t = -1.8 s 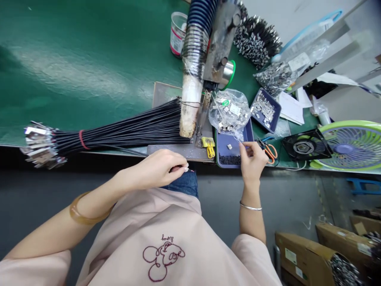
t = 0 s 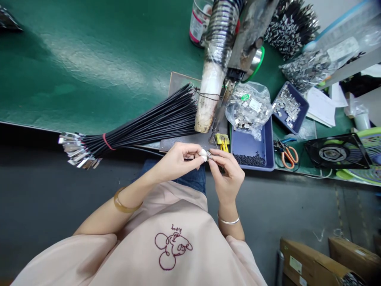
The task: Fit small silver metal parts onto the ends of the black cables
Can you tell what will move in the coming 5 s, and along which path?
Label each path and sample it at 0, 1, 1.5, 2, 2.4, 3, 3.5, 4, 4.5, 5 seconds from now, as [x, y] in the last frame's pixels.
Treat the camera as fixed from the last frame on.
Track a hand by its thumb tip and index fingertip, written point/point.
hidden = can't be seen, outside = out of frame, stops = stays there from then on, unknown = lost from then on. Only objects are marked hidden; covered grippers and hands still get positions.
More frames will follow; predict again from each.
small silver metal shell: [209, 156] [206, 156] [210, 154] [210, 148] stops
left hand: [207, 159]/[201, 166] [206, 167]/[207, 169] [206, 154]/[203, 159] [206, 150]/[203, 158] [207, 146]/[204, 154] [205, 147]/[204, 156] [205, 150]/[205, 157] stops
right hand: [211, 161]/[208, 157] [208, 162]/[207, 164] [214, 161]/[215, 161] [215, 156]/[214, 158] [212, 154]/[211, 158] [210, 155]/[211, 161] [215, 153]/[214, 156] [213, 153]/[213, 158] [213, 152]/[212, 154] [212, 156]/[212, 158]

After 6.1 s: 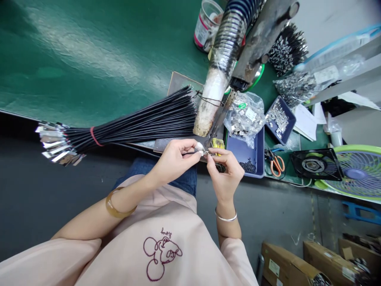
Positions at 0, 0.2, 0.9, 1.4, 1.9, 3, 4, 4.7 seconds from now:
small silver metal shell: [206, 153] [206, 151] [206, 154] [210, 170] [206, 172] [207, 159] stops
left hand: [203, 154]/[203, 156] [202, 152]/[202, 154] [203, 154]/[202, 157] [199, 170]/[201, 174] [197, 175]/[198, 177] [200, 162]/[196, 164] [204, 154]/[202, 158] [201, 154]/[201, 159]
right hand: [210, 157]/[209, 161] [209, 155]/[209, 158] [208, 160]/[208, 163] [218, 162]/[218, 164] [220, 171]/[214, 170] [212, 158]/[205, 163] [211, 158]/[211, 159] [210, 161]/[209, 161]

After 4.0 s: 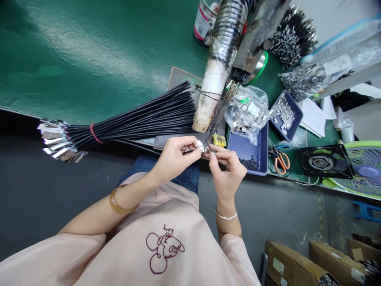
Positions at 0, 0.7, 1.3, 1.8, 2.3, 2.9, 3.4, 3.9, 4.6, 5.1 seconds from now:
bundle of black cables with red band: [125, 126] [125, 126] [135, 119] [124, 119] [123, 120] [129, 121] stops
small silver metal shell: hidden hidden hidden hidden hidden [239, 142] [225, 156] [206, 154] [225, 152] [210, 152]
left hand: [203, 150]/[201, 154] [201, 151]/[201, 155] [154, 114]/[147, 97] [156, 106]/[154, 108] [182, 130]/[182, 125] [190, 144]/[190, 149] [201, 156]/[201, 162] [201, 157]/[201, 162] [199, 160]/[196, 168] [205, 154]/[200, 160]
right hand: [211, 155]/[211, 156] [210, 157]/[209, 158] [244, 124]/[243, 126] [241, 124]/[239, 124] [272, 149]/[272, 149] [240, 145]/[238, 147] [229, 159]/[230, 163] [208, 158]/[206, 158] [231, 161]/[228, 159] [213, 160]/[215, 161]

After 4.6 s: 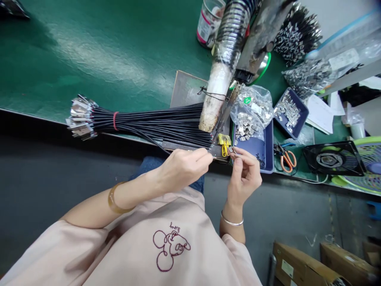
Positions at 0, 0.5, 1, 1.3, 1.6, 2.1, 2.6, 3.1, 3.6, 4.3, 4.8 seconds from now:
small silver metal shell: [231, 150] [217, 151] [214, 151] [214, 150] [212, 149] [212, 145] [213, 148] stops
left hand: [205, 158]/[203, 167] [211, 153]/[207, 158] [209, 152]/[206, 155] [207, 153]/[206, 158] [208, 148]/[204, 157] [209, 144]/[207, 150] [207, 149]/[206, 155] [206, 148]/[206, 152] stops
right hand: [237, 159]/[234, 157] [220, 159]/[222, 159] [219, 159]/[222, 159] [217, 161]/[221, 161] [215, 158]/[214, 160] [214, 154]/[213, 159] [214, 157]/[214, 161] [216, 154]/[214, 156] [215, 155]/[214, 159] [215, 152]/[214, 156] [215, 152]/[215, 155]

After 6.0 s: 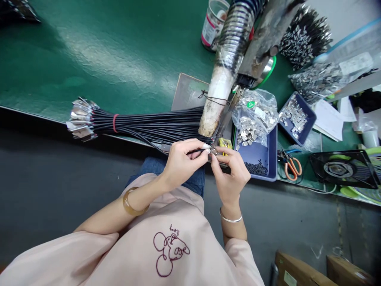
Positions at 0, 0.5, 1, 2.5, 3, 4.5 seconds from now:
small silver metal shell: [213, 151] [211, 156] [212, 165] [212, 154] [212, 157] [212, 161]
left hand: [206, 152]/[210, 153] [204, 156]/[208, 158] [200, 165]/[201, 165] [205, 161]/[201, 163] stops
right hand: [214, 157]/[213, 160] [212, 164]/[210, 167] [227, 168]/[223, 171] [242, 163]/[244, 163] [215, 159]/[210, 164] [215, 164]/[215, 165]

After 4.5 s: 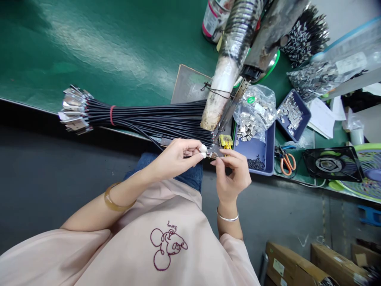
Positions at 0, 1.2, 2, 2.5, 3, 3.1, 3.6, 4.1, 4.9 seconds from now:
small silver metal shell: hidden hidden hidden hidden [247, 146] [239, 158] [211, 153] [214, 150] [215, 150]
left hand: [207, 156]/[204, 160] [212, 147]/[208, 152] [195, 153]/[196, 155] [198, 140]/[198, 142] [203, 155]/[206, 160] [203, 154]/[208, 157] [207, 155]/[202, 163] [205, 152]/[201, 160] [204, 155]/[201, 160]
right hand: [217, 159]/[217, 159] [217, 150]/[219, 155] [245, 154]/[249, 156] [247, 149]/[249, 153] [246, 147]/[247, 153] [244, 153]/[247, 160] [212, 155]/[210, 156] [224, 162]/[222, 159] [222, 159]/[223, 159]

